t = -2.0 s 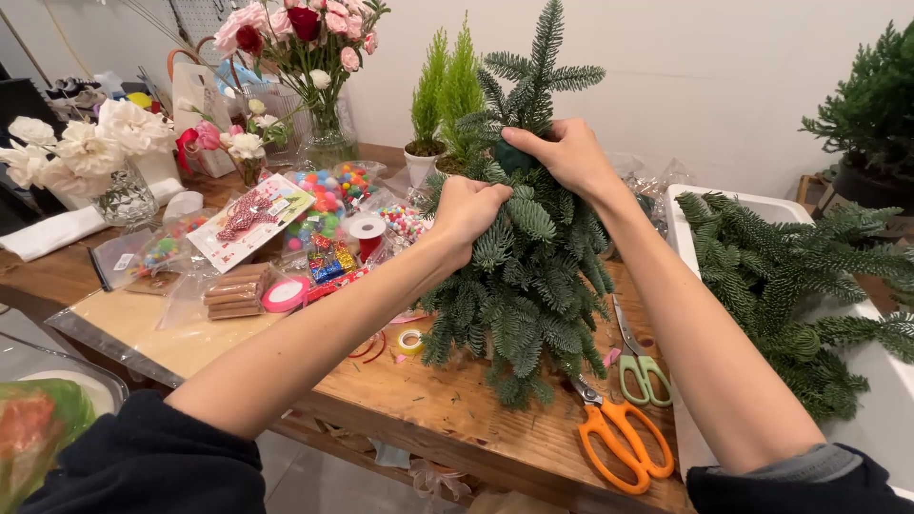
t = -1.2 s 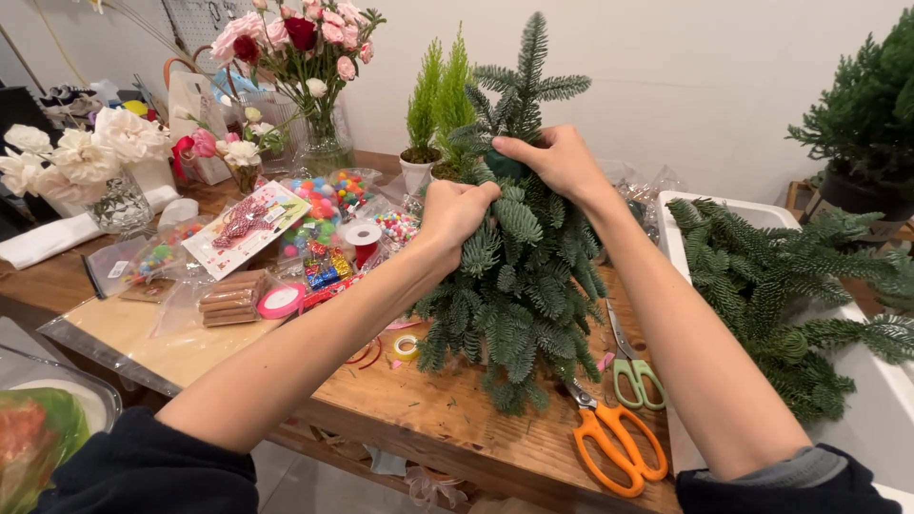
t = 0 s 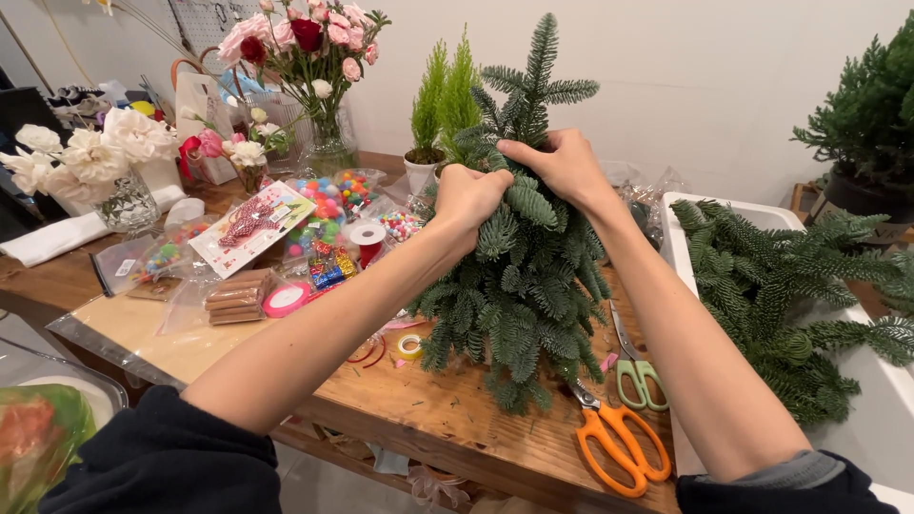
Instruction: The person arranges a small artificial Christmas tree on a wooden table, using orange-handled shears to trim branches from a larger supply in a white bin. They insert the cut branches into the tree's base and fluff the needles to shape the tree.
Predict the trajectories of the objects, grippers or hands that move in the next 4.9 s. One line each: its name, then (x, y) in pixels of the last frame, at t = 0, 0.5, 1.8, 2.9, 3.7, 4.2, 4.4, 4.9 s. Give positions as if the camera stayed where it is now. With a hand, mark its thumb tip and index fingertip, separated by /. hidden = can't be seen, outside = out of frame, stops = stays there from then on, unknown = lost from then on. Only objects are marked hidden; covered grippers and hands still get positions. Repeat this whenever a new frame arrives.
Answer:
blue-green fir sprig: (517, 210) (522, 203) (491, 213) (511, 227) (487, 295) (493, 281) (499, 279) (503, 272)
left hand: (501, 177)/(505, 195) (504, 177)/(495, 198) (389, 188)/(403, 172) (519, 194)/(521, 201) (485, 259)/(484, 291) (475, 239)/(474, 259) (489, 242)/(488, 261) (489, 240)/(480, 257)
right hand: (501, 152)/(524, 169) (498, 152)/(535, 174) (693, 125)/(667, 147) (520, 156)/(528, 144) (503, 171)/(521, 151) (502, 177)/(525, 157) (491, 179)/(529, 159) (494, 166)/(539, 153)

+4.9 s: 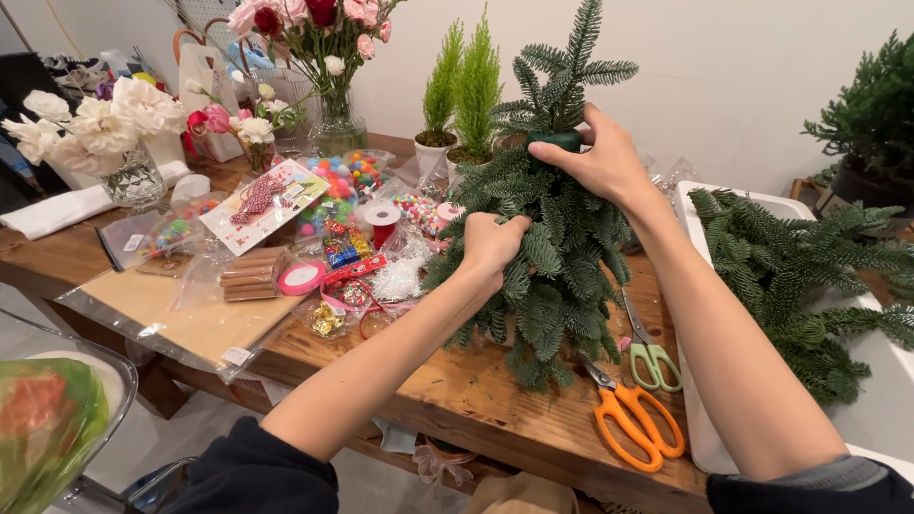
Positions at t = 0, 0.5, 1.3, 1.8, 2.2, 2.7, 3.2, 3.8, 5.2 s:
left hand: (517, 220)/(509, 237) (529, 215)/(495, 218) (509, 259)/(481, 229) (529, 292)/(526, 271) (523, 278)/(530, 275) (536, 216)/(529, 216) (529, 226)/(532, 191) (511, 230)/(533, 222) (507, 288)/(500, 282)
right hand: (534, 145)/(576, 133) (533, 147)/(576, 138) (531, 148)/(571, 141) (565, 250)/(562, 253) (534, 267)/(538, 273) (527, 296)/(547, 257) (548, 295)/(546, 254) (578, 291)/(579, 246) (576, 368)/(574, 356)

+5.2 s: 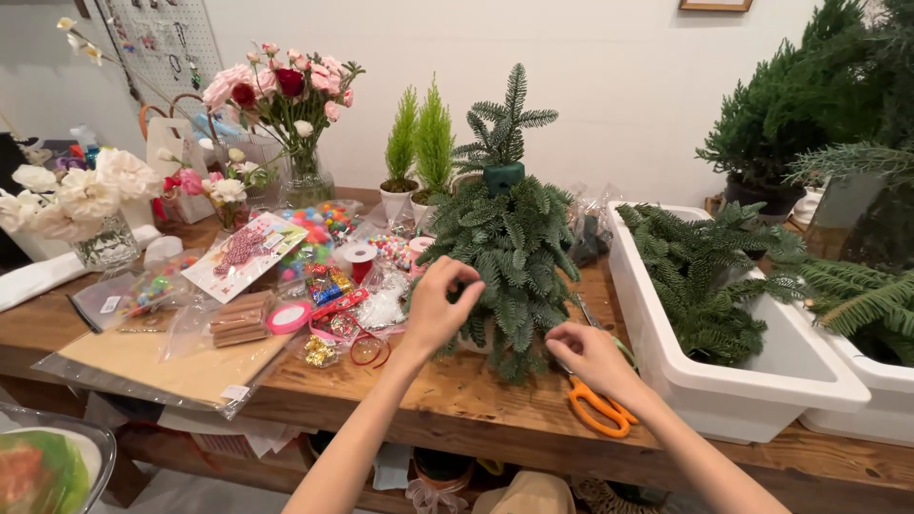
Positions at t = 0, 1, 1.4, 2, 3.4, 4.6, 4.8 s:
orange-handled shears: (598, 407) (598, 407) (598, 407) (590, 387) (630, 378) (830, 292) (783, 299)
left hand: (484, 286)/(478, 282) (444, 331)/(449, 314) (421, 314)/(427, 307) (514, 324)/(515, 300) (488, 214)/(483, 200) (677, 252)/(695, 254) (683, 240)/(698, 243)
right hand: (547, 346)/(545, 340) (589, 305)/(548, 318) (592, 309)/(557, 331) (598, 402)/(599, 372) (596, 376)/(607, 392) (812, 316)/(823, 287) (766, 320)/(776, 285)

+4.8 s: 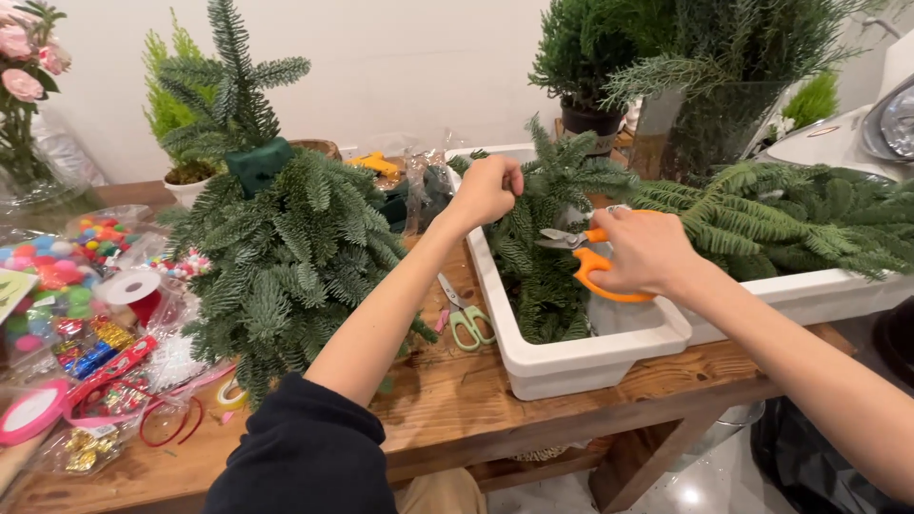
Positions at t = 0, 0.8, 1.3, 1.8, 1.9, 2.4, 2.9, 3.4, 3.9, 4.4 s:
orange-handled shears: (600, 257) (593, 263) (654, 262) (643, 263) (640, 262) (631, 266) (628, 272) (627, 269) (644, 258) (645, 262)
left hand: (505, 197)/(521, 198) (488, 201)/(480, 167) (515, 214)/(505, 189) (516, 192)/(500, 193) (529, 188)/(509, 203) (540, 207)/(532, 213) (546, 213)/(539, 218) (546, 221)/(537, 226) (541, 207)/(531, 212) (550, 216)/(539, 221)
right hand: (593, 273)/(598, 232) (581, 281)/(585, 251) (639, 289)/(638, 232) (645, 277)/(641, 236) (642, 274)/(637, 234) (596, 286)/(631, 238) (596, 288)/(624, 250) (611, 286)/(620, 255) (605, 271)/(630, 265) (610, 275)/(634, 268)

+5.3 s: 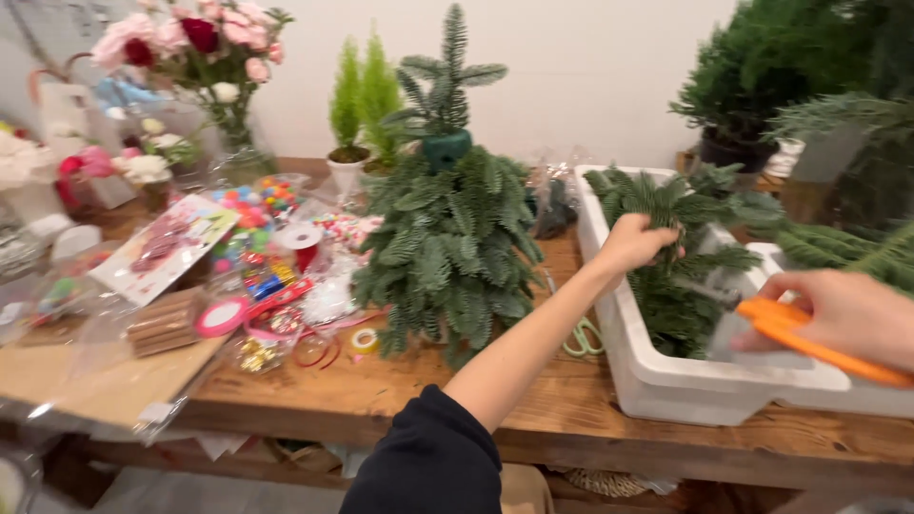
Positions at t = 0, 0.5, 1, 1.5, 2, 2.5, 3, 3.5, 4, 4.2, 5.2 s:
orange-handled shears: (793, 328) (565, 396) stops
small green fir sprig: (671, 240) (446, 188) (451, 196) (422, 237) (412, 215) (439, 199) (444, 198) (448, 198) (446, 199) (453, 201) hidden
left hand: (677, 232)/(681, 237) (428, 170)/(435, 165) (462, 176)/(462, 156) (447, 189)/(438, 218) (427, 176)/(437, 209) (450, 172)/(440, 187) (447, 167)/(448, 179) (447, 165)/(446, 180) (429, 159)/(435, 172) (439, 161)/(444, 175) (459, 208)/(457, 189)
right hand: (724, 344)/(766, 333) (555, 399)/(579, 396) (501, 266)/(491, 303) (407, 218)/(419, 246) (500, 106)/(489, 120) (431, 128)/(445, 131) (424, 134)/(452, 144) (423, 134)/(448, 140) (421, 137)/(449, 144) (423, 137)/(452, 143) (434, 132)/(449, 133)

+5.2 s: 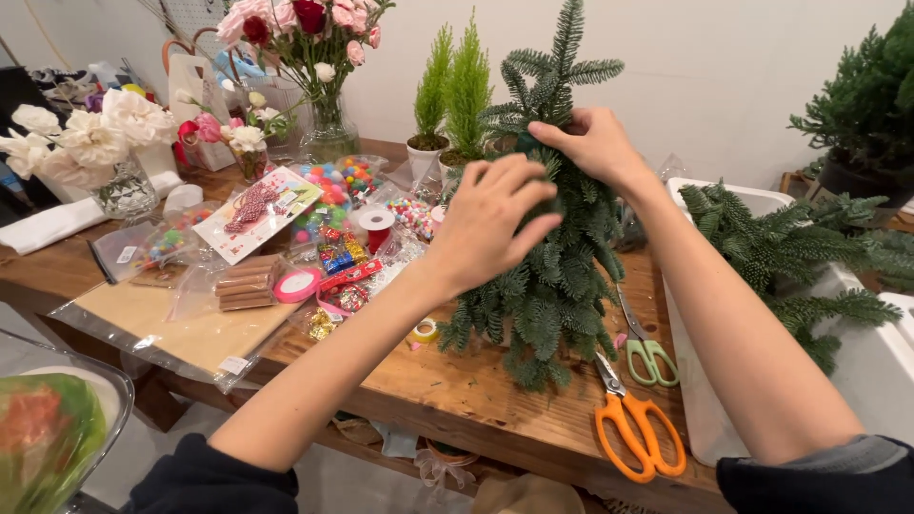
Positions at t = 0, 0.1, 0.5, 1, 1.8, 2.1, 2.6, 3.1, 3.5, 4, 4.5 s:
left hand: (556, 217)/(555, 196) (541, 233)/(536, 216) (530, 189)/(541, 176) (544, 204)/(536, 191) (509, 167)/(512, 162) (561, 178)/(526, 157) (539, 175)/(533, 168) (528, 177)/(530, 180) (546, 186)/(539, 188) (533, 211)/(540, 204) (526, 206)/(539, 204)
right hand: (533, 131)/(547, 133) (543, 119)/(564, 118) (595, 118)/(591, 121) (570, 150)/(583, 131) (584, 150)/(570, 137) (582, 164)/(571, 145) (593, 121)/(581, 115) (546, 141)/(557, 129) (544, 142)/(555, 128) (625, 167)/(612, 156) (659, 259)/(642, 243)

